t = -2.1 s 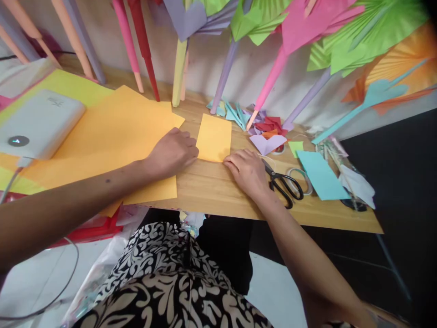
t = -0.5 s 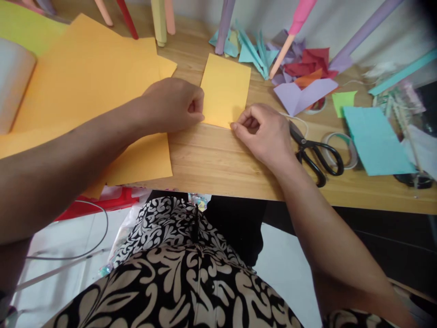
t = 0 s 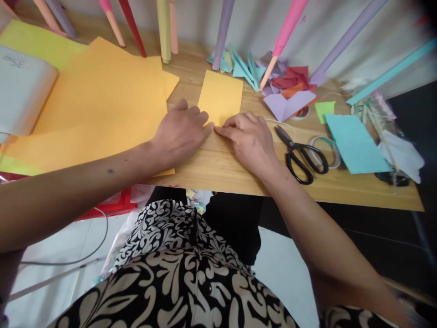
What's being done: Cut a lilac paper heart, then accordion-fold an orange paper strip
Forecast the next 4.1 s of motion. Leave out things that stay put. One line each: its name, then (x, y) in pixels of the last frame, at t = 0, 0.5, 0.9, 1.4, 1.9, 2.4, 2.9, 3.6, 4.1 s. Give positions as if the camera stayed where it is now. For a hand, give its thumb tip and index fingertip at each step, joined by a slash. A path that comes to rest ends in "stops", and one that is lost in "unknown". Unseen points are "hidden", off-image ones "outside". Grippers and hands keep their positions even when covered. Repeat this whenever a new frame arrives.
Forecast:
small orange paper strip: (221, 99) (219, 103) (220, 102) (220, 102) (218, 98) (216, 95) (218, 100) (257, 100) (221, 138)
left hand: (205, 128)/(203, 132) (194, 128)/(196, 131) (200, 119)/(189, 131) (196, 117)/(195, 127) (204, 121)/(200, 124) (199, 118)/(198, 127) (197, 119)/(197, 126) (207, 21)/(190, 46) (200, 98)/(194, 104)
right hand: (224, 132)/(214, 131) (239, 138)/(228, 138) (233, 130)/(232, 138) (232, 131)/(230, 134) (227, 125)/(225, 132) (210, 122)/(213, 127) (234, 130)/(232, 134) (308, 67)/(314, 72) (238, 105)/(237, 109)

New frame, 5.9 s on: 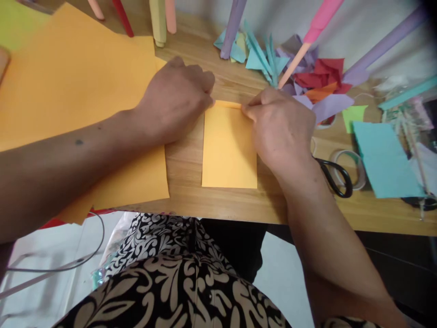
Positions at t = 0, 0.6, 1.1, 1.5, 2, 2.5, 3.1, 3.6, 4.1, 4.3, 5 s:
small orange paper strip: (229, 146) (230, 145) (216, 148) (215, 150) (220, 162) (217, 146) (214, 151) (216, 144) (217, 144) (218, 145) hidden
left hand: (204, 96)/(200, 103) (194, 98)/(194, 109) (211, 97)/(206, 104) (208, 98)/(211, 96) (208, 106)/(209, 118) (203, 96)/(197, 104) (203, 99)/(198, 107) (198, 89)/(196, 94) (200, 89)/(195, 93) (203, 94)/(198, 96) unknown

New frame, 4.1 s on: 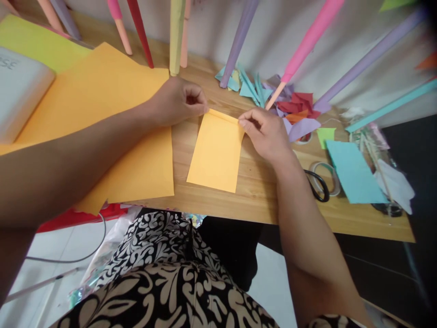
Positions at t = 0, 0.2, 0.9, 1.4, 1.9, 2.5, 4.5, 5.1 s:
small orange paper strip: (216, 152) (217, 153) (323, 34) (231, 129) (232, 129) stops
right hand: (241, 122)/(239, 126) (241, 122)/(238, 126) (391, 55)/(346, 61) (240, 158)/(238, 162) (241, 154)/(243, 163) (239, 155)/(238, 158) (248, 160)/(246, 162) (246, 159)/(245, 157)

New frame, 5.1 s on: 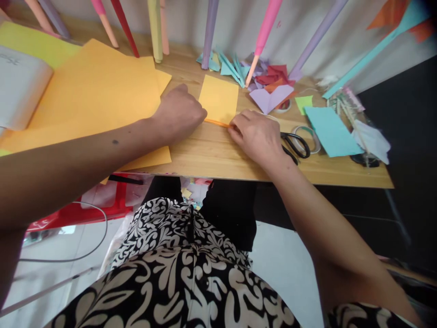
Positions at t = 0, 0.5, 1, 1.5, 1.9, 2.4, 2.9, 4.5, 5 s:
small orange paper strip: (218, 100) (217, 97) (224, 110) (207, 130) (209, 130) (211, 129) (210, 133) (210, 130) (210, 138)
left hand: (193, 116)/(188, 125) (197, 112)/(194, 117) (206, 96)/(198, 104) (197, 93)/(193, 99) (198, 90)/(199, 99) (197, 91)/(200, 97) (199, 100)/(197, 107) unknown
right hand: (232, 127)/(232, 128) (234, 120)/(233, 123) (247, 107)/(246, 112) (231, 100)/(228, 105) (222, 101)/(217, 102) (221, 98)/(214, 101) (216, 103)/(211, 107) (220, 102)/(220, 102) (213, 105)/(211, 109)

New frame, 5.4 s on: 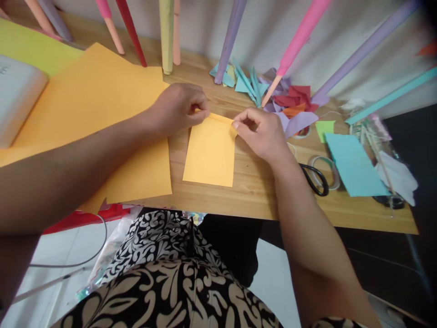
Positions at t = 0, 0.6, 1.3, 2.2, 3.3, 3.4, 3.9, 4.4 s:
small orange paper strip: (211, 151) (220, 112) (217, 126) stops
left hand: (205, 110)/(201, 118) (212, 62)/(209, 69) (192, 139)/(189, 145) (193, 138)/(190, 138) (189, 149)/(186, 151) (188, 148)/(182, 152) (192, 136)/(182, 147) (192, 136)/(181, 142)
right hand: (236, 124)/(235, 128) (265, 86)/(257, 91) (233, 153)/(234, 158) (232, 148)/(229, 141) (236, 158)/(229, 150) (236, 156)/(230, 154) (238, 150)/(234, 153) (236, 150)/(234, 152)

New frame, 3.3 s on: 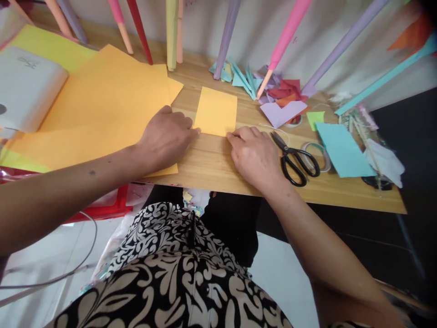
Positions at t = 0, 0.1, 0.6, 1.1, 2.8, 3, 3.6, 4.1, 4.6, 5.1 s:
small orange paper strip: (216, 112) (217, 113) (218, 112) (218, 113) (220, 138) (220, 138) (218, 143) (222, 139) (220, 139) (220, 147)
left hand: (193, 134)/(190, 139) (192, 134)/(186, 140) (196, 122)/(186, 134) (195, 123)/(185, 130) (206, 102)/(204, 110) (205, 102)/(205, 110) (206, 112)/(203, 117) (203, 110)/(198, 119) (198, 113)/(200, 123) (202, 105)/(209, 114)
right hand: (235, 143)/(228, 138) (235, 141)/(230, 141) (236, 135)/(233, 141) (235, 136)/(233, 139) (223, 111)/(222, 114) (222, 110)/(223, 113) (222, 115)/(217, 119) (245, 122)/(232, 120) (235, 113)/(231, 118) (233, 122)/(234, 124)

